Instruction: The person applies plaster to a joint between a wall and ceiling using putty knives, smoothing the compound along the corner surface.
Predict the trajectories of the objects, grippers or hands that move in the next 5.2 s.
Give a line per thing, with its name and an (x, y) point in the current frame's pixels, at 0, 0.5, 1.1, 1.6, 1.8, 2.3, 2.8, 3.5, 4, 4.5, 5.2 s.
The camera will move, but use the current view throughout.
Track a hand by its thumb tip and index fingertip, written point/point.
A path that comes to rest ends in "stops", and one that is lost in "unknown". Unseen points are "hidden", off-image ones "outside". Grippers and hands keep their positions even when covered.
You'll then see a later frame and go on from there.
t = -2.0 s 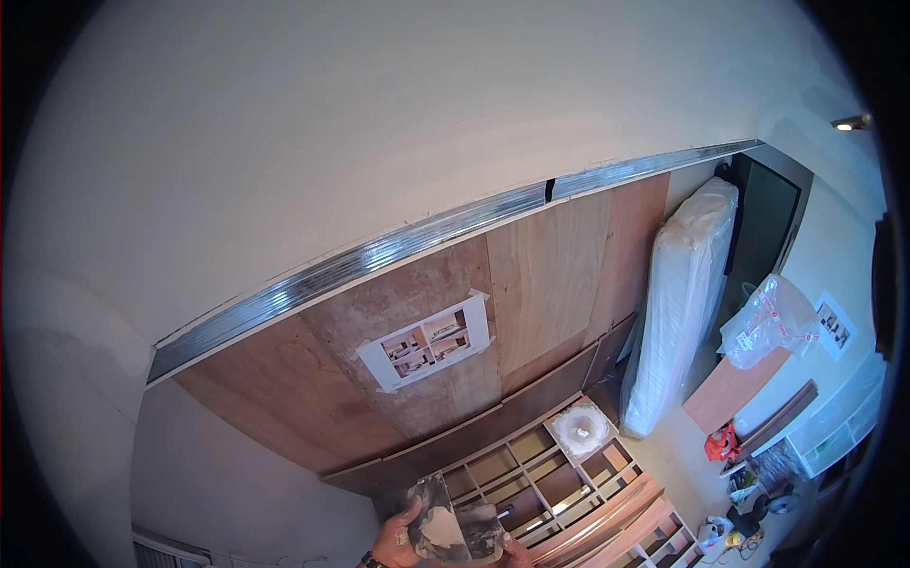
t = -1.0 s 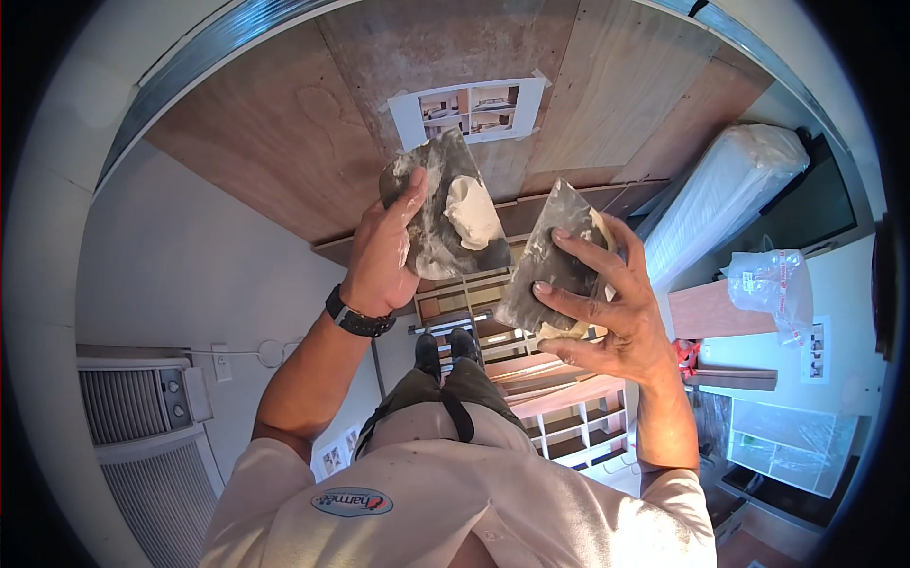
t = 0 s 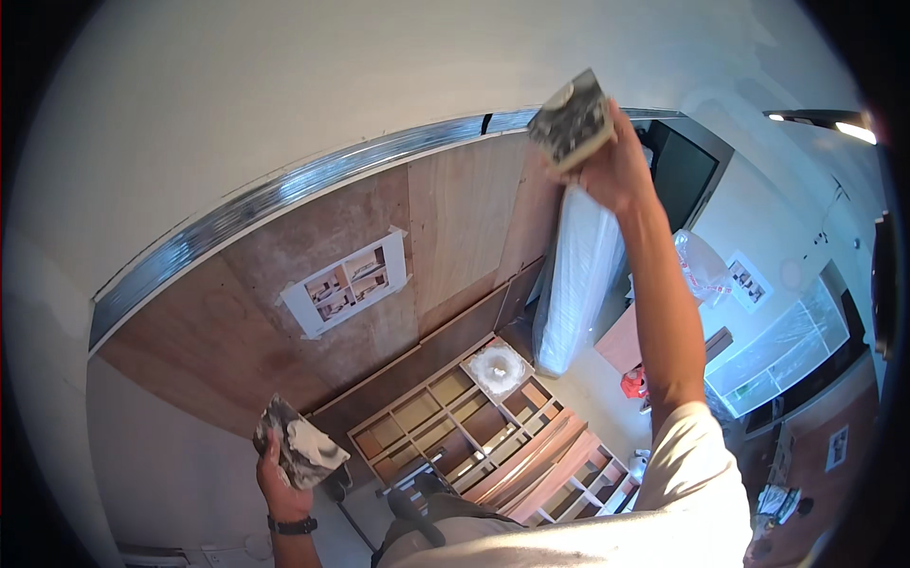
metal putty knife loaded with plaster: (299, 444) (306, 465) (307, 470) (303, 475) (302, 476) (299, 491) (292, 506) (290, 510) (292, 495) (294, 497) (295, 502)
wide putty knife with cream grip: (572, 122) (568, 75) (555, 73) (543, 69) (525, 69) (441, 62) (347, 70) (464, 122) (582, 76) (553, 65) (446, 61)
left hand: (267, 432)/(277, 419) (276, 456)/(284, 444) (279, 464)/(289, 453) (274, 468)/(284, 456) (274, 469)/(283, 457) (270, 485)/(280, 472) (263, 501)/(271, 485) (264, 504)/(273, 490) (264, 488)/(275, 476) (272, 491)/(275, 478) (268, 495)/(277, 483)
right hand: (611, 103)/(562, 105) (586, 48)/(575, 54) (565, 39)/(556, 46) (553, 33)/(548, 42) (537, 33)/(533, 42) (457, 10)/(458, 36) (361, 30)/(384, 46) (475, 85)/(463, 102) (598, 53)/(585, 60) (568, 38)/(562, 47) (459, 24)/(468, 47)

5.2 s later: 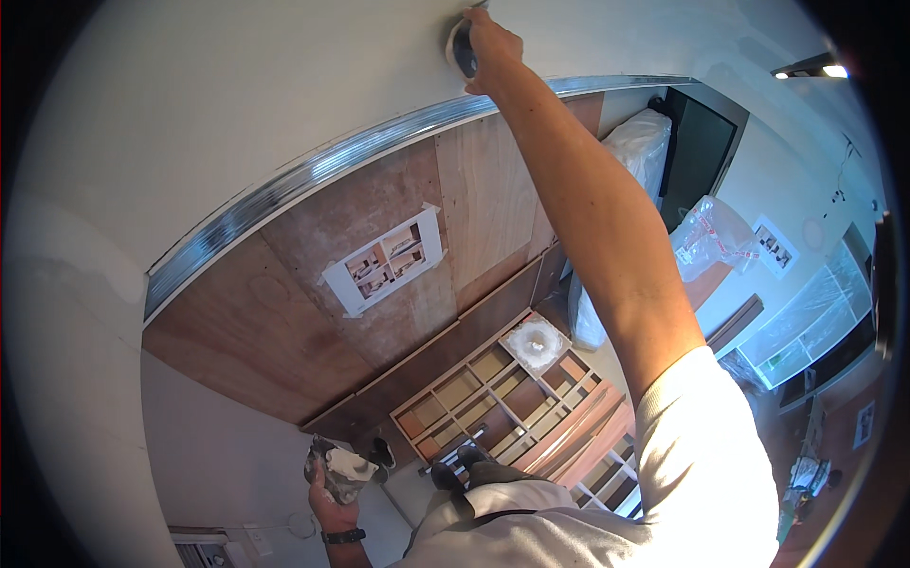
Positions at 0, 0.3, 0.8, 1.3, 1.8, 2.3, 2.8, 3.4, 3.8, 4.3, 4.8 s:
metal putty knife loaded with plaster: (341, 470) (336, 479) (341, 475) (335, 481) (338, 473) (340, 470) (342, 474) (330, 494) (332, 482) (348, 430) (365, 408)
wide putty knife with cream grip: (462, 44) (404, 46) (365, 40) (582, 66) (590, 49) (543, 52) (433, 57) (340, 66) (327, 232) (391, 419) (476, 316)
left hand: (314, 463)/(324, 452) (311, 474)/(319, 462) (313, 469)/(322, 454) (311, 476)/(319, 463) (335, 472)/(324, 457) (316, 464)/(324, 452) (317, 469)/(326, 457) (306, 492)/(314, 479) (305, 481)/(312, 465) (319, 426)/(332, 406) (329, 405)/(346, 387)
right hand: (470, 11)/(480, 31) (414, 17)/(428, 30) (358, 46)/(364, 58) (589, 39)/(582, 54) (595, 26)/(593, 40) (545, 21)/(548, 35) (439, 9)/(436, 26) (344, 24)/(366, 35) (343, 208)/(317, 226) (407, 458)/(378, 427) (488, 317)/(469, 312)

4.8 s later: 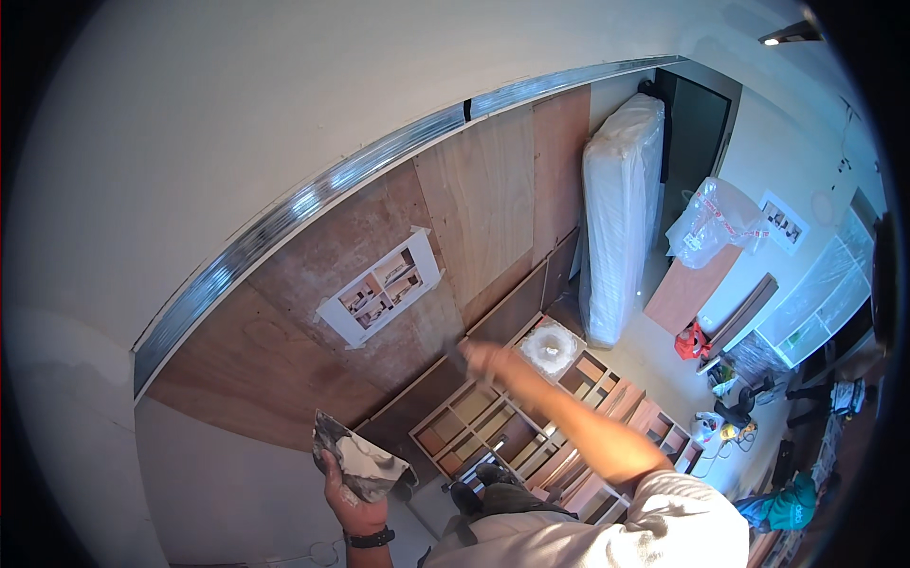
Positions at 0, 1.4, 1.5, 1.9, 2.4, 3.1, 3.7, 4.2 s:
metal putty knife loaded with plaster: (357, 457) (332, 509) (331, 512) (314, 538) (317, 540) (347, 482) stops
wide putty knife with cream grip: (462, 358) (397, 66) (390, 70) (315, 132) (350, 250) (562, 131) (546, 69) (463, 79)
left hand: (320, 457)/(336, 438) (306, 507)/(314, 492) (303, 511)/(312, 496) (290, 538)/(298, 523) (295, 542)/(299, 526) (329, 479)/(330, 466) (345, 483)/(339, 469) (327, 481)/(336, 467)
right hand: (473, 359)/(456, 351) (388, 73)/(416, 67) (374, 79)/(402, 70) (273, 153)/(308, 125) (371, 242)/(350, 221) (596, 112)/(555, 114) (543, 38)/(551, 60) (449, 46)/(464, 58)

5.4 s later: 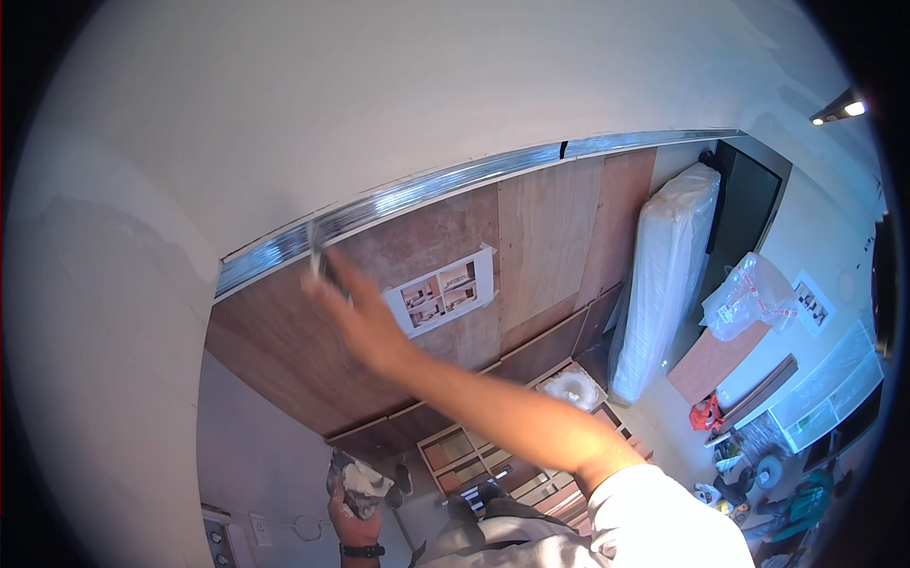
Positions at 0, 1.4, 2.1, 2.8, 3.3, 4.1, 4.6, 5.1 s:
metal putty knife loaded with plaster: (358, 483) (429, 406) (420, 422) (377, 422) (368, 433) (350, 441) (359, 413) (411, 399)
wide putty knife with cream grip: (321, 263) (520, 406) (535, 405) (573, 475) (585, 517) outside outside outside
left hand: (332, 480)/(341, 466) (408, 390)/(419, 380) (395, 414)/(408, 405) (355, 415)/(366, 405) (344, 427)/(357, 416) (323, 426)/(335, 416) (342, 394)/(355, 391) (394, 386)/(409, 383)
right hand: (318, 283)/(338, 253) (546, 405)/(514, 402) (553, 397)/(534, 399) (571, 466)/(574, 470) (574, 552)/(582, 552) outside outside outside

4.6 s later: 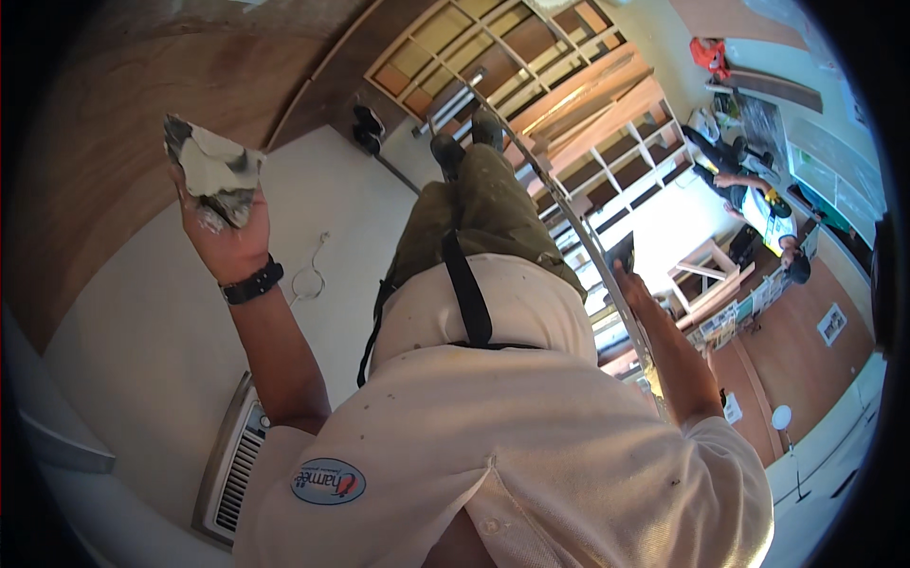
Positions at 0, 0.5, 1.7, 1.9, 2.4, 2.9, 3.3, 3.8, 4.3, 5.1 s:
metal putty knife loaded with plaster: (213, 170) (269, 83) (177, 332) (134, 406) hidden hidden (751, 133) (753, 172) (801, 115) hidden
wide putty knife with cream grip: (620, 260) (602, 243) hidden hidden hidden hidden hidden hidden hidden hidden
left hand: (171, 177)/(185, 148) (225, 90)/(249, 60) (144, 408)/(131, 373) (117, 453)/(97, 399) unknown
right hand: (616, 262)/(608, 289) (598, 260)/(591, 276) unknown

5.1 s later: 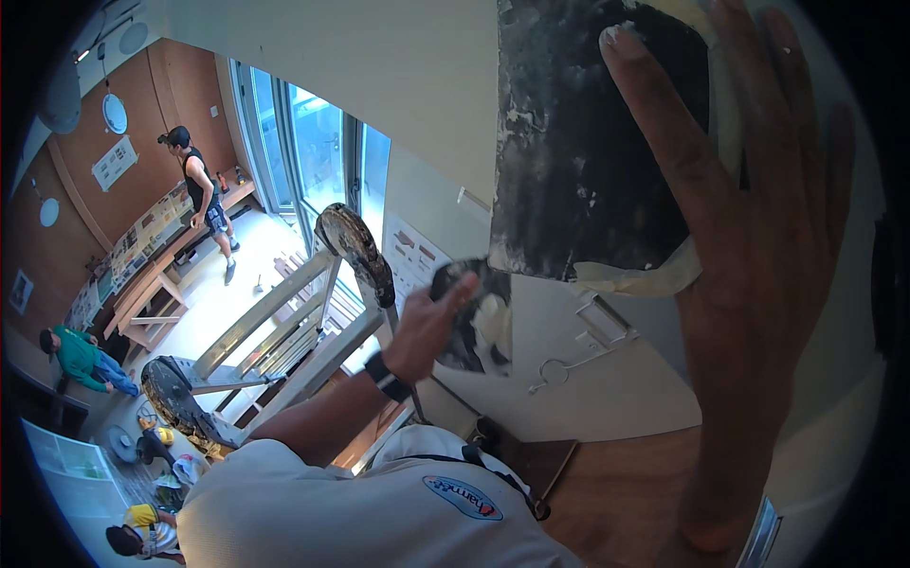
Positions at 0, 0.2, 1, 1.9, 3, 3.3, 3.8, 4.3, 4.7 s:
metal putty knife loaded with plaster: (473, 318) (480, 281) hidden hidden hidden (537, 284) (512, 334) (507, 341) (509, 347)
wide putty knife with cream grip: (604, 142) (618, 187) (580, 235) (494, 294) (488, 299) (417, 247) (367, 153) (372, 150) (374, 151)
left hand: (474, 280)/(473, 294) (488, 254)/(486, 264) (548, 295)/(539, 307) (533, 316)/(524, 326) (524, 311)/(516, 320) (532, 310)/(524, 320) (533, 300)/(526, 311) stops
right hand: (674, 193)/(643, 95) (669, 232)/(658, 151) (568, 297)/(605, 231) (538, 330)/(532, 277) (547, 299)/(525, 261) (442, 259)/(424, 209) (376, 161)/(368, 205) (379, 161)/(372, 204) (381, 162)/(374, 202)

